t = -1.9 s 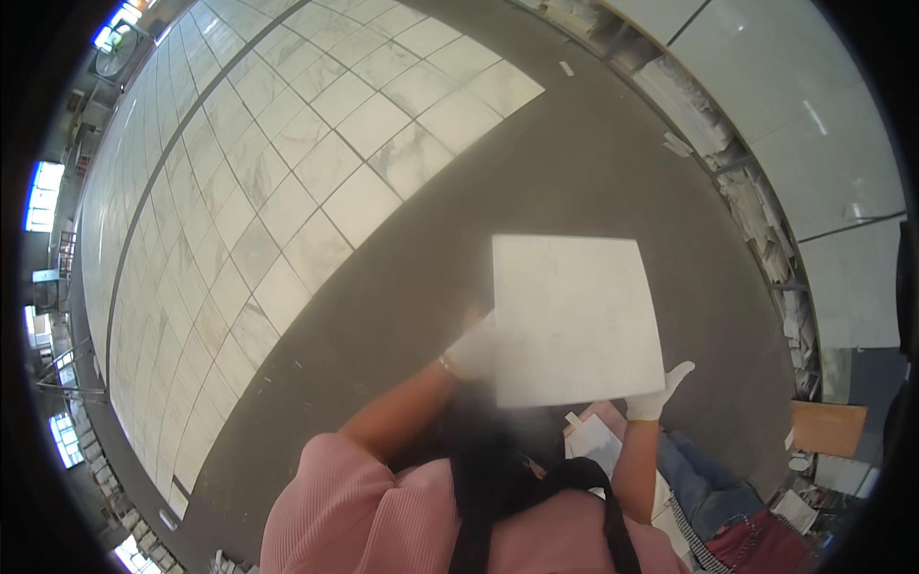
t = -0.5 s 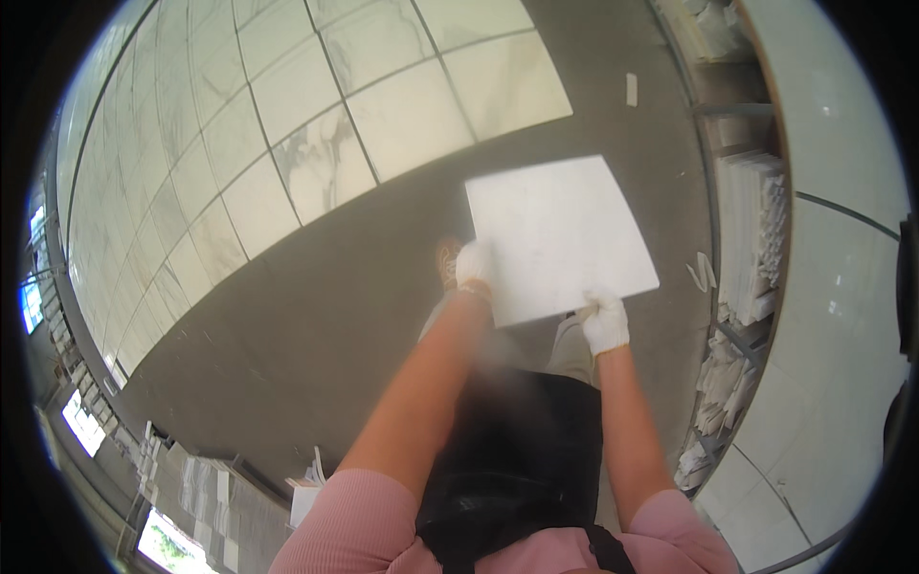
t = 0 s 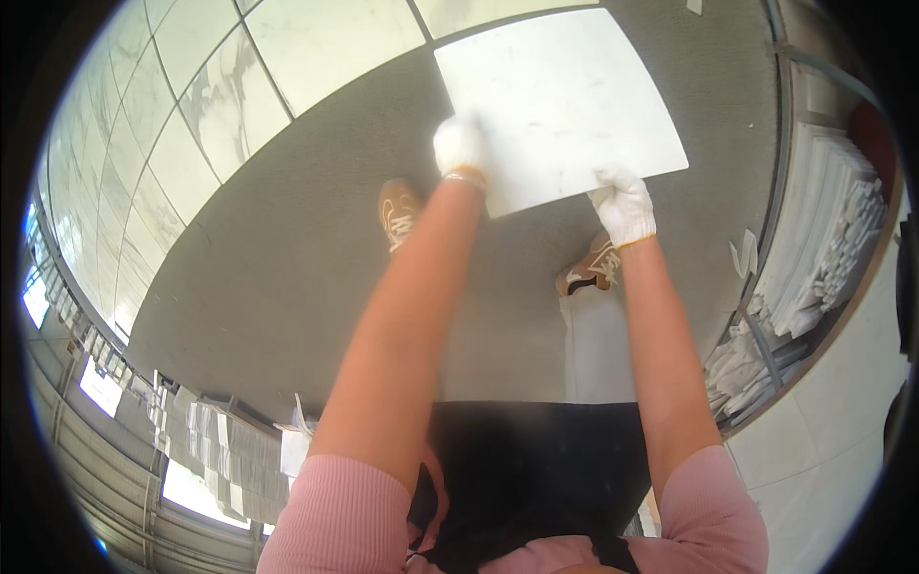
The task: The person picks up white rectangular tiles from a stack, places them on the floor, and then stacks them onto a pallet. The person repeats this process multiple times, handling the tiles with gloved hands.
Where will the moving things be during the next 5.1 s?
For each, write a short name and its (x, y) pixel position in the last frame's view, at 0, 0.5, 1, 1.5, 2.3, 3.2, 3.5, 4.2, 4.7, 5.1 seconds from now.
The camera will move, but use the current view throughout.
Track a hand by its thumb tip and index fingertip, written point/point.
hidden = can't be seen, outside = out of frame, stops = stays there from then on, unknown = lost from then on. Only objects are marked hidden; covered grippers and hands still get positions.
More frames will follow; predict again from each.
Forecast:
plain white marble tile: (557, 108) (555, 102) (546, 106) (544, 104) (544, 97) stops
left hand: (463, 115)/(475, 130) (469, 107)/(476, 116) (470, 116)/(461, 117) (473, 118)/(460, 122) (468, 112)/(444, 122) (492, 132)/(464, 132) (490, 132)/(463, 130) (434, 244)/(422, 235) (328, 353)/(326, 338) (453, 219)/(431, 197)
right hand: (601, 173)/(593, 166) (588, 173)/(585, 167) (583, 168)/(572, 166) (584, 154)/(568, 163) (581, 149)/(574, 164) (619, 144)/(640, 126) (619, 148)/(639, 126) (635, 279)/(645, 258) (662, 355)/(671, 323) (646, 205)/(665, 168)

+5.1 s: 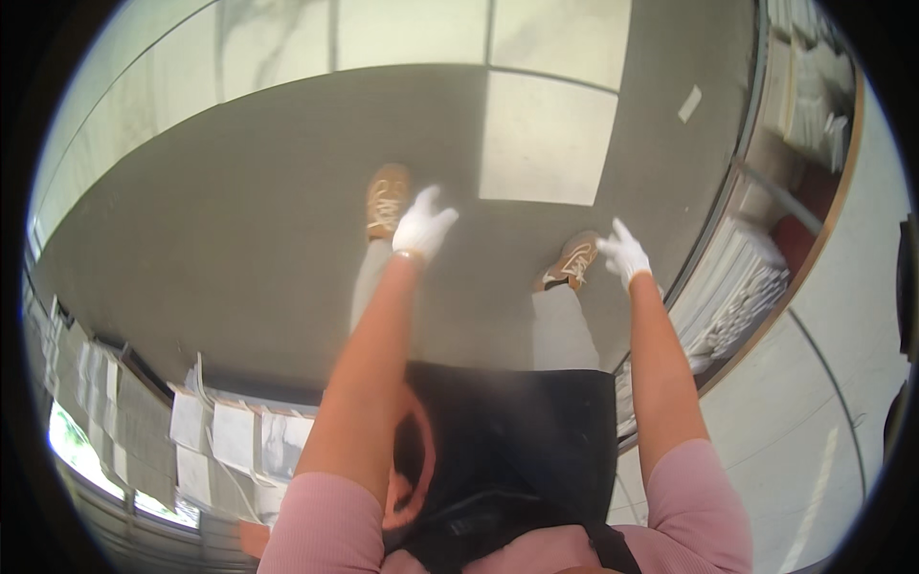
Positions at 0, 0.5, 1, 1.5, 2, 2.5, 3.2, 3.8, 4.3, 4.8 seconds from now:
left hand: (453, 214)/(432, 189) (495, 172)/(467, 144) (496, 171)/(468, 144) (449, 221)/(420, 195) (309, 373)/(291, 349) (419, 459)/(388, 436) (453, 473)/(442, 457) (400, 485)/(402, 473) (328, 495)/(334, 483) (352, 455)/(358, 448)
right hand: (597, 246)/(615, 223) (576, 194)/(600, 180) (577, 194)/(599, 178) (568, 258)/(580, 235) (621, 360)/(626, 334) (730, 355)/(725, 313) (651, 367)/(639, 322) (323, 394)/(317, 352) (114, 235)/(125, 224) (133, 343)/(137, 325)

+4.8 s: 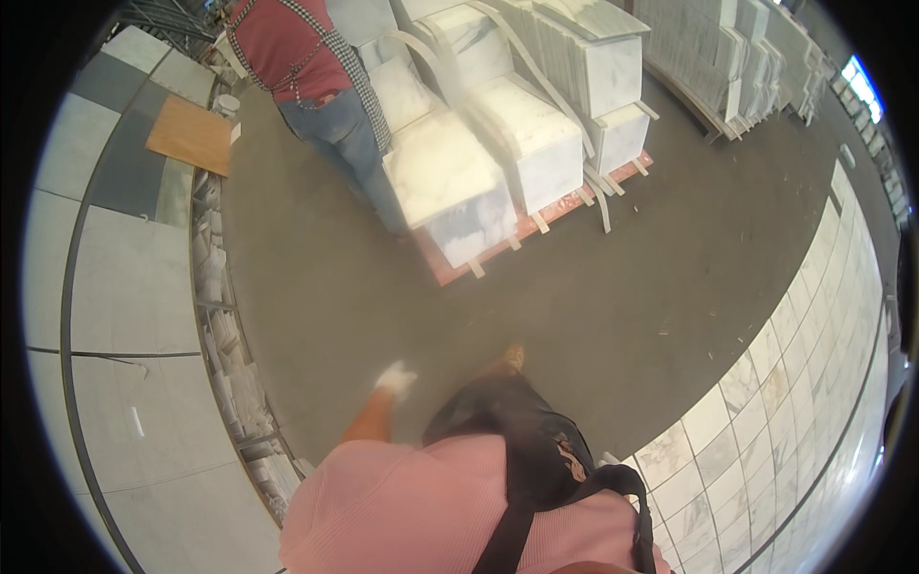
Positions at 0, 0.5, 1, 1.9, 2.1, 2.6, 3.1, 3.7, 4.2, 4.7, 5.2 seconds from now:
white marble tile with thin veins: (438, 165) (438, 165) (438, 165) (433, 171) (432, 169) (430, 160) (448, 162) (537, 161) (579, 156) (491, 172) (453, 189)
left hand: (412, 375)/(407, 359) (450, 311)/(437, 297) (416, 309)/(406, 311) (417, 217)/(407, 231) (418, 209)/(407, 228) (414, 207)/(405, 230) (429, 207)/(434, 217) (509, 229)/(510, 235) (547, 234)/(545, 236) (479, 245)/(491, 245) (466, 247)/(462, 246)
right hand: (602, 461)/(605, 452) (646, 425)/(642, 422) (638, 248)/(632, 246) (497, 214)/(497, 210) (498, 213)/(498, 213) (489, 197)/(492, 202) (504, 167)/(506, 173) (593, 182)/(599, 201) (636, 167)/(635, 181) (562, 139)/(564, 152) (494, 114)/(492, 121)

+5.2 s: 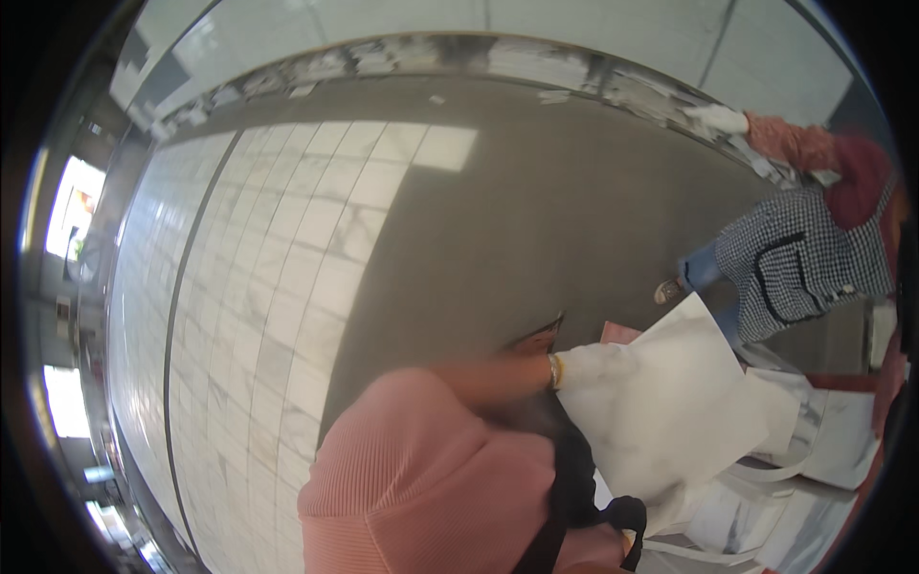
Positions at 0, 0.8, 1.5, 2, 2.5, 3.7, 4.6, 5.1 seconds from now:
white marble tile with thin veins: (672, 402) (593, 385) (535, 329) (562, 330) (517, 351) (562, 346) (561, 352) (546, 341)
left hand: (628, 370)/(630, 368) (491, 375)/(508, 370) (421, 323)/(448, 330) (448, 372)/(461, 361) (424, 408)/(448, 398) (465, 392)/(477, 389) (487, 375)/(483, 362) (474, 351)/(473, 346)
right hand: (686, 485)/(681, 480) (643, 462)/(633, 463) (592, 414)/(584, 412) (644, 392)/(635, 380) (622, 374)/(611, 363) (646, 397)/(645, 380) (638, 383)/(631, 377) (627, 369)/(617, 369)

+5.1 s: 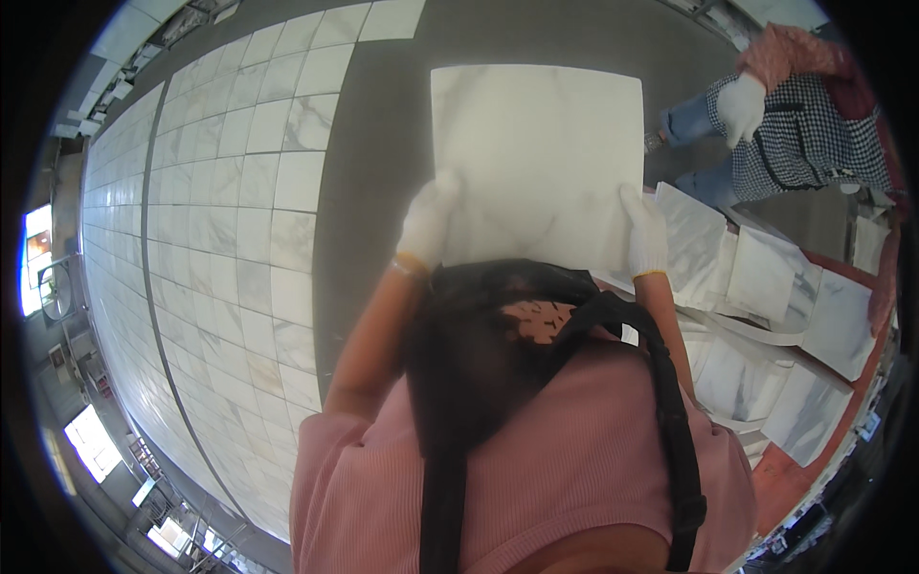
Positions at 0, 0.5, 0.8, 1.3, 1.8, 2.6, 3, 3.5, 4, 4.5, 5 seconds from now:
white marble tile with thin veins: (537, 165) (507, 164) (494, 161) (477, 161) (520, 178) (557, 211) (550, 217) (544, 225) (535, 232) stops
left hand: (459, 184)/(455, 183) (443, 170)/(452, 166) (439, 178)/(452, 163) (413, 164)/(428, 151) (458, 154)/(470, 147) (512, 172)/(526, 168) (508, 180)/(515, 176) (503, 182)/(510, 181) (496, 187)/(503, 187) stops
right hand: (631, 192)/(618, 196) (594, 180)/(583, 182) (583, 169)/(568, 174) (573, 162)/(563, 168) (591, 205)/(583, 214) (600, 253)/(592, 253) (590, 252)/(585, 255) (588, 251)/(582, 255) (580, 257)/(572, 257) (580, 259)/(571, 257) (590, 260)/(582, 261)

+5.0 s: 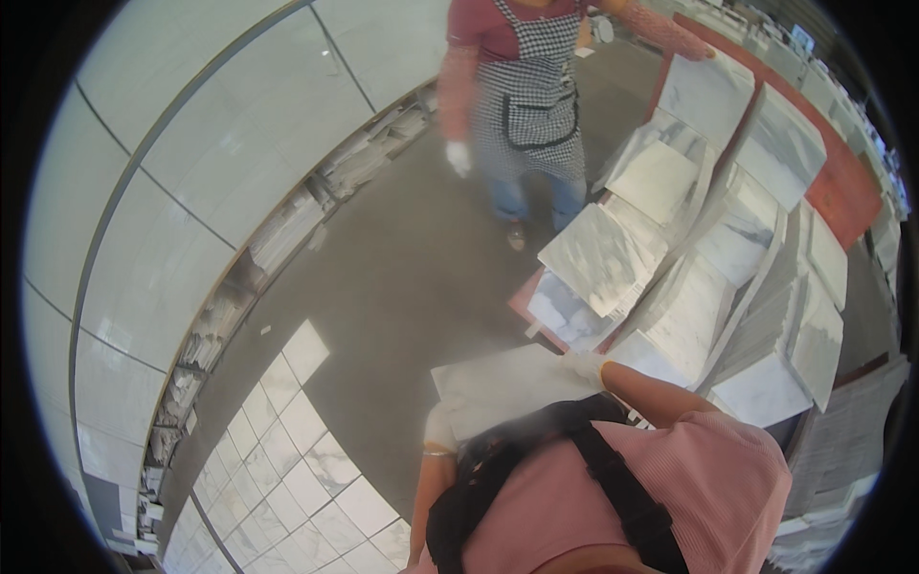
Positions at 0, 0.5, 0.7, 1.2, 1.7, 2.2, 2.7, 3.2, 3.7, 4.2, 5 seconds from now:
white marble tile with thin veins: (511, 392) (507, 397) (506, 397) (505, 396) (522, 383) (572, 327) (602, 278) (617, 310) hidden hidden hidden
white marble tile with gray band: (655, 181) (655, 181) (655, 181) (655, 181) (655, 181) (655, 181) (655, 181) (569, 213) (583, 216) (485, 308) (340, 370)
left hand: (455, 402)/(460, 398) (452, 402)/(458, 397) (452, 401)/(458, 398) (450, 401)/(456, 397) (463, 390)/(468, 377) (527, 326)/(526, 327) (573, 261)/(561, 265) (535, 247)/(539, 254) (516, 238)/(533, 239) (416, 353)/(435, 359) (299, 410)/(308, 416)
right hand: (556, 360)/(558, 363) (552, 366)/(553, 368) (552, 368)/(554, 370) (550, 371)/(554, 372) (572, 370)/(574, 368) (628, 342)/(622, 345) (642, 297)/(637, 303) (628, 309)/(631, 320) (658, 186)/(643, 185) (495, 264)/(491, 275) (312, 361)/(306, 366)

